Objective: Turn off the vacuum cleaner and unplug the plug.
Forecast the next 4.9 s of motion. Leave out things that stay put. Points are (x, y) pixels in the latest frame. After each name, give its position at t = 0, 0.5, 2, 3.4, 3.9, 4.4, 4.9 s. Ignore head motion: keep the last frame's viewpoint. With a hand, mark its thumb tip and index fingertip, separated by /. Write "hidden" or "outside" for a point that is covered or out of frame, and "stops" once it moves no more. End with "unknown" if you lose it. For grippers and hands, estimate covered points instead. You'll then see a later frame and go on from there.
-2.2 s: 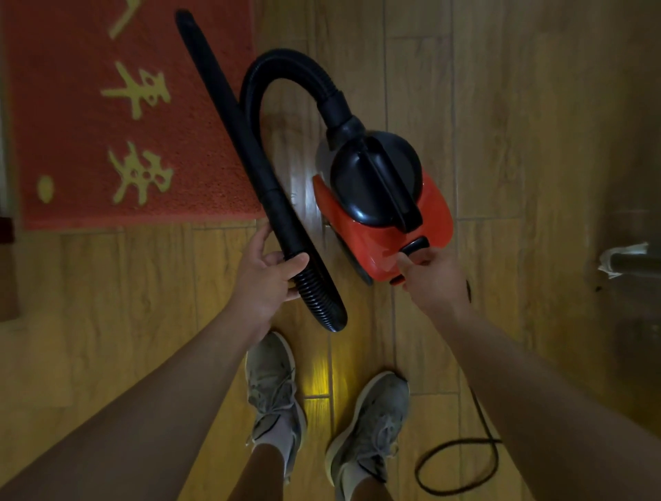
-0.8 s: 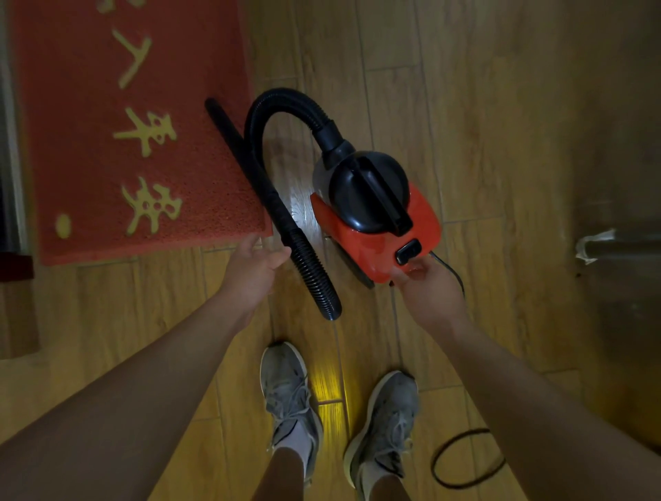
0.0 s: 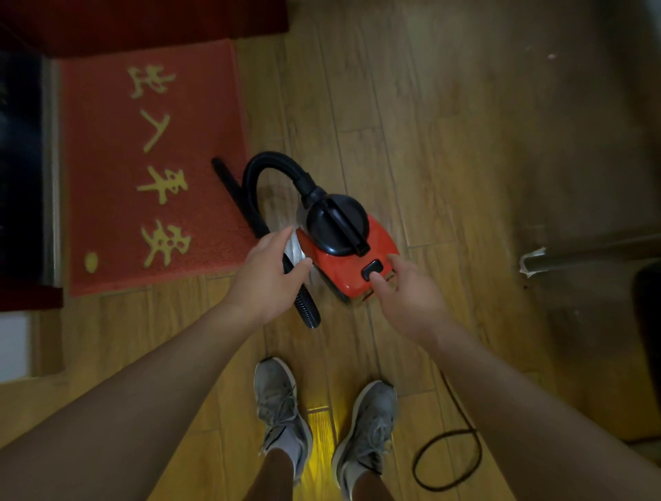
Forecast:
left hand: (310, 256)/(292, 220) (328, 208)/(316, 170) unknown
right hand: (374, 271)/(381, 264) (433, 233)/(440, 209) unknown

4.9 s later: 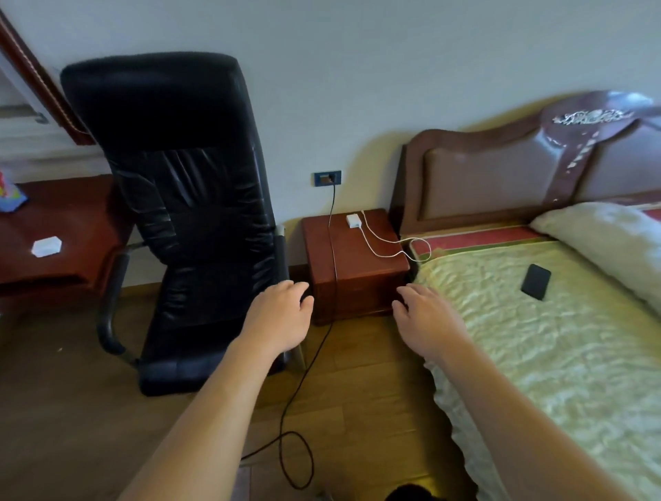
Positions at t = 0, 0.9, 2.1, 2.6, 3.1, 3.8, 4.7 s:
left hand: (310, 293)/(307, 278) (349, 187)/(341, 183) (320, 186)/(317, 172) (319, 186)/(318, 174) (315, 182)/(316, 174) (316, 183)/(316, 175) (319, 193)/(317, 191)
right hand: (395, 297)/(397, 294) (402, 184)/(401, 188) (338, 172)/(338, 174) (333, 178)/(331, 185) stops

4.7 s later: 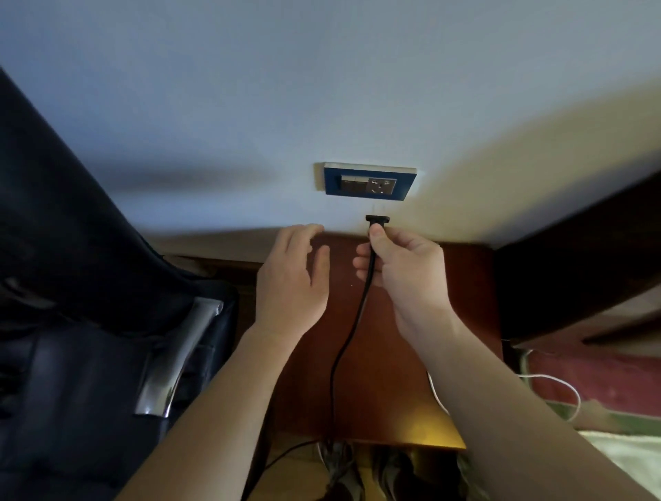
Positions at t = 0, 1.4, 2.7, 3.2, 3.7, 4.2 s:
black power plug with cord: (377, 221) (357, 149) hidden hidden hidden hidden
left hand: (321, 247)/(320, 229) (329, 366)/(335, 346) unknown
right hand: (373, 227)/(365, 230) (363, 185)/(347, 168) unknown

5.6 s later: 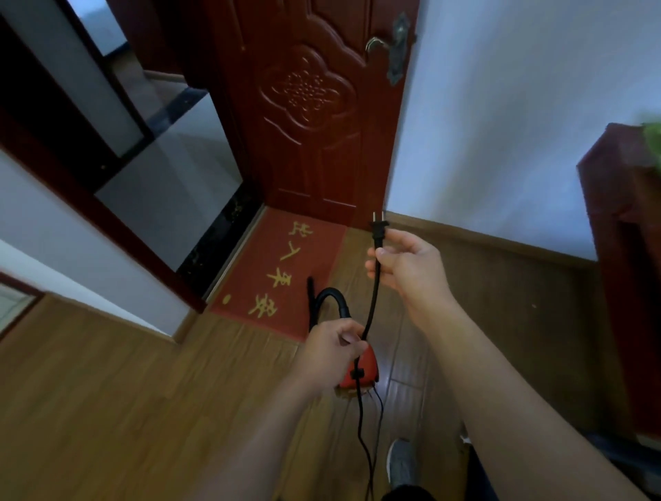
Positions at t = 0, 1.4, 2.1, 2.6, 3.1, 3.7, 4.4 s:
black power plug with cord: (378, 229) (344, 242) (344, 301) (346, 320) stops
left hand: (366, 339)/(368, 339) (346, 308)/(347, 305) (355, 350)/(357, 351) (356, 367)/(359, 368) (358, 367)/(360, 368) (356, 366)/(360, 367) (353, 364)/(353, 362)
right hand: (379, 254)/(379, 233) (346, 255)/(343, 244) (348, 311)/(343, 305) (348, 330)/(344, 322) (349, 331)/(347, 323) (347, 330)/(347, 323) (347, 329)/(349, 334)

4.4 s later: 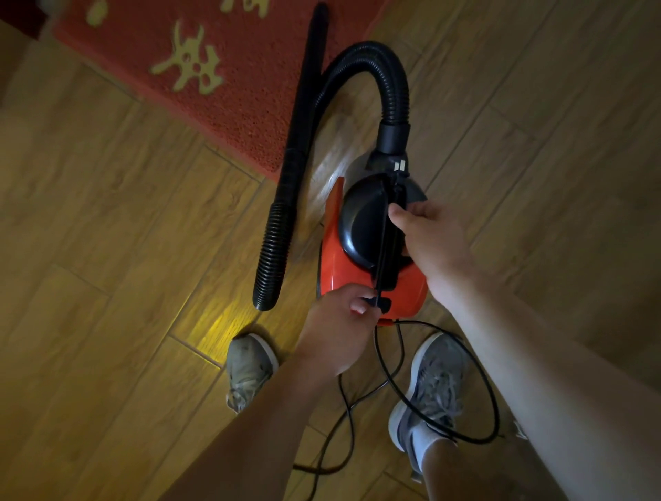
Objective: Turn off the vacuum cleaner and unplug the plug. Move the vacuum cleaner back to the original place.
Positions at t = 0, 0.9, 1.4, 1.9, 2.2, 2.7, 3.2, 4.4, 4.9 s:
black vacuum hose with wand: (292, 167) (295, 165) (289, 158) (259, 145) (187, 93) hidden hidden hidden hidden
black power plug with cord: (399, 180) (401, 182) (402, 182) (385, 158) (357, 81) hidden hidden hidden hidden
left hand: (375, 304)/(377, 294) (293, 185)/(269, 180) (292, 199)/(296, 204) (264, 215)/(269, 209) (196, 197)/(198, 183) unknown
right hand: (389, 203)/(391, 221) (390, 208)/(382, 216) (393, 207)/(376, 229) (379, 193)/(361, 223) (357, 141)/(330, 188) unknown

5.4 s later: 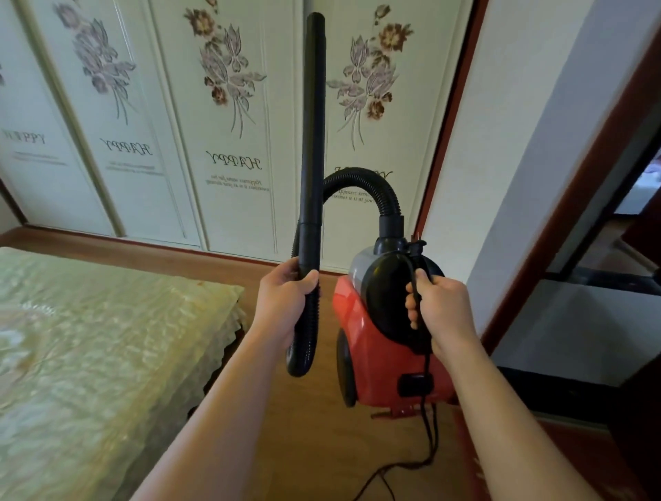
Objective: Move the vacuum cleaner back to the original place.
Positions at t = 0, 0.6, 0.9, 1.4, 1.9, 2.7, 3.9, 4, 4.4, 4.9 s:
black vacuum hose with wand: (310, 219) (259, 192) (251, 171) (221, 153) (215, 143) (197, 137) (108, 126) (100, 127) (60, 125) (27, 124)
black power plug with cord: (416, 249) (328, 202) (310, 174) (274, 154) (265, 144) (239, 133) (149, 122) (140, 123) (105, 122) (72, 124)
left hand: (317, 274)/(320, 266) (265, 229)/(266, 219) (257, 202)/(257, 195) (226, 181)/(227, 176) (221, 166)/(222, 163) (210, 154)/(206, 152) (132, 144)/(126, 141) (124, 144)/(118, 142) (82, 141)/(78, 139) (49, 140)/(45, 138)
right hand: (418, 270)/(405, 290) (331, 216)/(323, 229) (314, 185)/(308, 196) (278, 165)/(272, 173) (268, 152)/(263, 159) (243, 139)/(242, 146) (154, 129)/(157, 133) (146, 129)/(148, 133) (111, 127)/(112, 131) (78, 129)/(79, 133)

